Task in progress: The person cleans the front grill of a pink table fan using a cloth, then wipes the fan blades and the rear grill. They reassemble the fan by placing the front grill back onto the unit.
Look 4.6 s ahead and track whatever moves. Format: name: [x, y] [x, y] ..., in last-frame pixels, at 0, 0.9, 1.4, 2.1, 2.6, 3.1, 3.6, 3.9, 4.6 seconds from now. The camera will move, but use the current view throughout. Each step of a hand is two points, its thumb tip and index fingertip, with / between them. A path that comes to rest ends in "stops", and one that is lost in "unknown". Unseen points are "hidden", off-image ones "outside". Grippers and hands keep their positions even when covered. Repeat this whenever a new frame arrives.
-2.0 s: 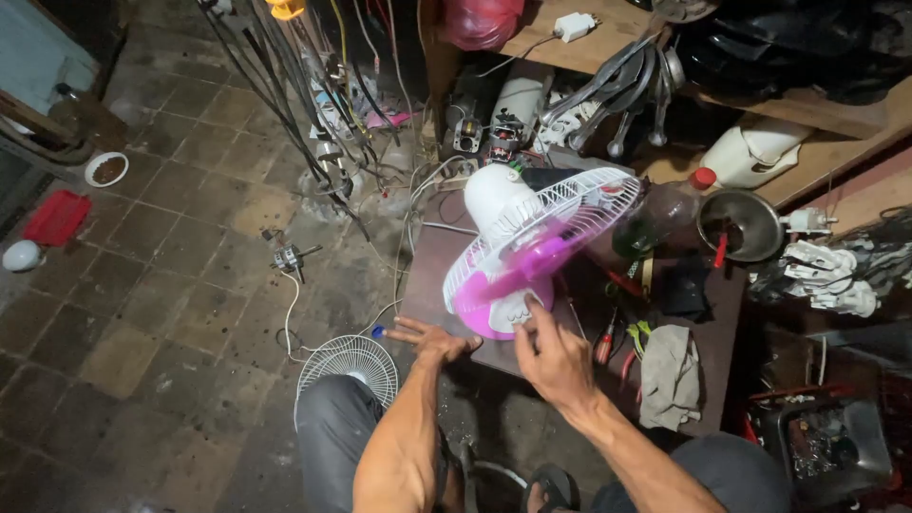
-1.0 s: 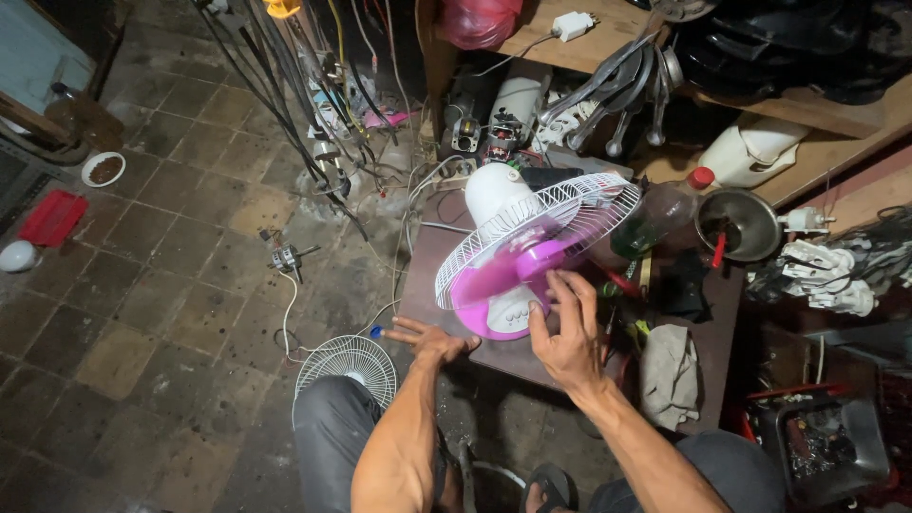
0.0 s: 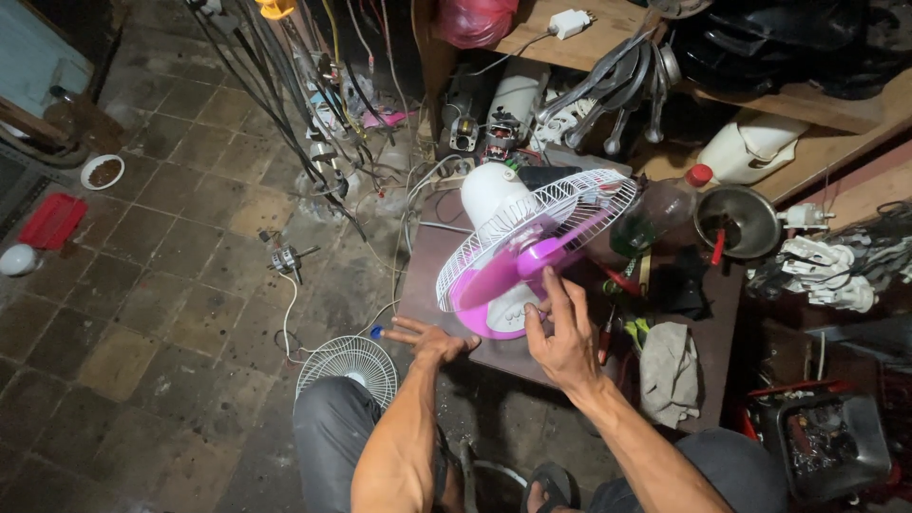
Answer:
right hand: [531, 306]/[545, 272] [538, 302]/[561, 270] [543, 307]/[558, 295] [533, 357]/[521, 315] [526, 360]/[518, 316] [519, 370]/[518, 317] stops

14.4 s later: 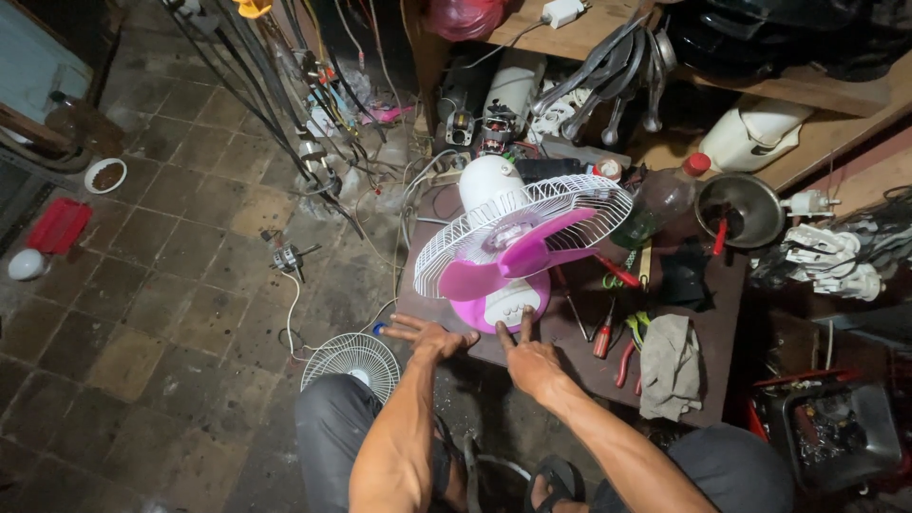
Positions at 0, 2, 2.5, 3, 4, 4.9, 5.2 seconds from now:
white plastic grill ring: hidden [327, 465] [382, 342] [375, 327] [520, 417] [606, 434] [629, 421]
beige cleaning cloth: [668, 365] [668, 365] [668, 365] [668, 365] [721, 405] [592, 489] [592, 476]
left hand: [476, 337]/[388, 312] [360, 460]/[363, 472] [352, 398]/[352, 404] [304, 410]/[309, 418] outside/[531, 505] outside outside

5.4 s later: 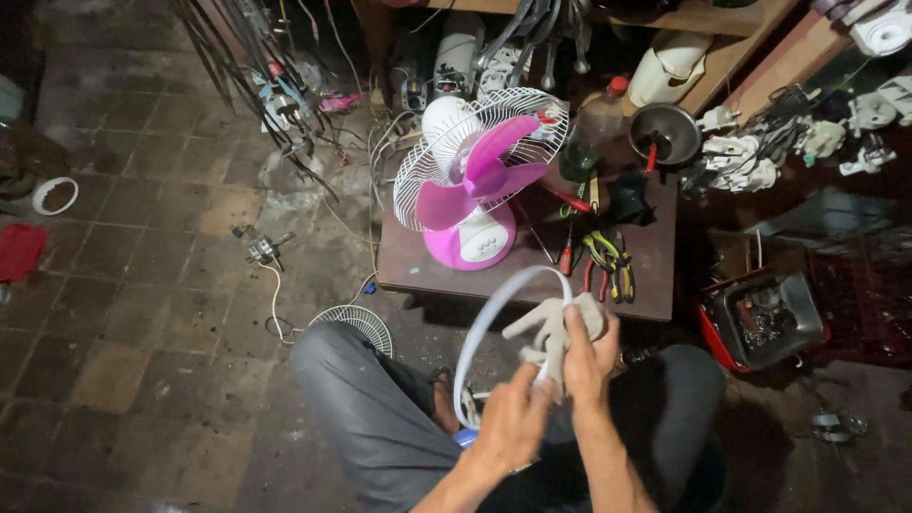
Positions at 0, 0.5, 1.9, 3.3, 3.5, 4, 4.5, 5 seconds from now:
white plastic grill ring: [566, 289] [559, 274] [582, 249] [548, 285] [533, 300] [547, 287] [563, 296] [527, 316]
beige cleaning cloth: [556, 333] [553, 324] [574, 307] [553, 315] [557, 330] [549, 332] [559, 343] [565, 334]
left hand: [552, 379]/[545, 390] [540, 379]/[539, 380] [566, 369]/[544, 394] [520, 351]/[524, 384] [515, 345]/[509, 379] [536, 383]/[517, 403] [530, 408]/[501, 424] [489, 401]/[493, 419]
right hand: [574, 311]/[588, 307] [570, 298]/[582, 292] [605, 272]/[620, 274] [558, 309]/[572, 299] [615, 307]/[594, 295] [564, 309]/[572, 297] [574, 309]/[573, 304] [599, 299]/[604, 296]

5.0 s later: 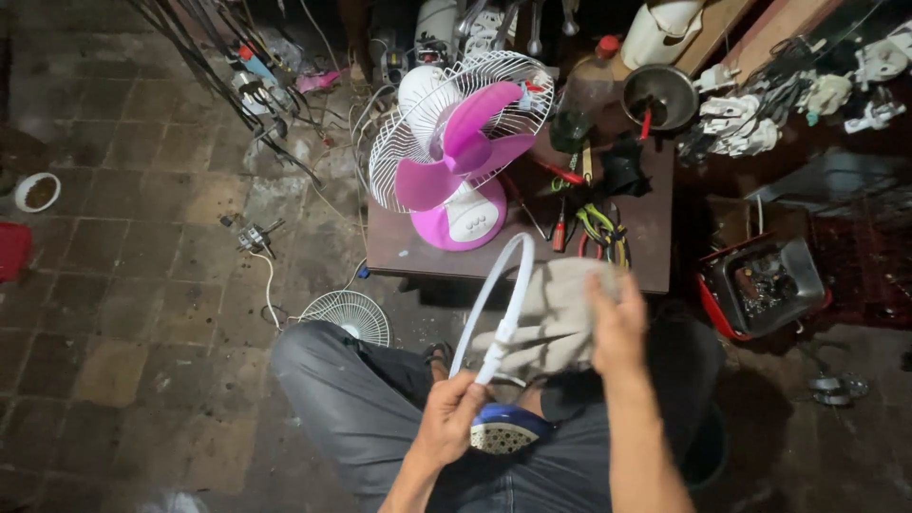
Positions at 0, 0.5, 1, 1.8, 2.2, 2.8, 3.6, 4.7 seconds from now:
white plastic grill ring: [519, 296] [511, 299] [553, 316] [618, 247] [613, 172] [487, 166] [483, 148] [466, 100]
beige cleaning cloth: [559, 313] [657, 233] [626, 245] [638, 236] stops
left hand: [479, 385]/[485, 403] [456, 418]/[476, 431] [485, 447]/[496, 446] [491, 363]/[492, 360] [460, 325]/[463, 312] [416, 231]/[429, 241] [417, 212]/[426, 215] [399, 205]/[411, 213]
right hand: [592, 276]/[597, 273] [687, 210]/[702, 203] [623, 246]/[660, 226] [636, 309]/[621, 257] [564, 223]/[569, 214] [531, 169]/[531, 160] [533, 149]/[534, 156] [537, 138]/[532, 145]

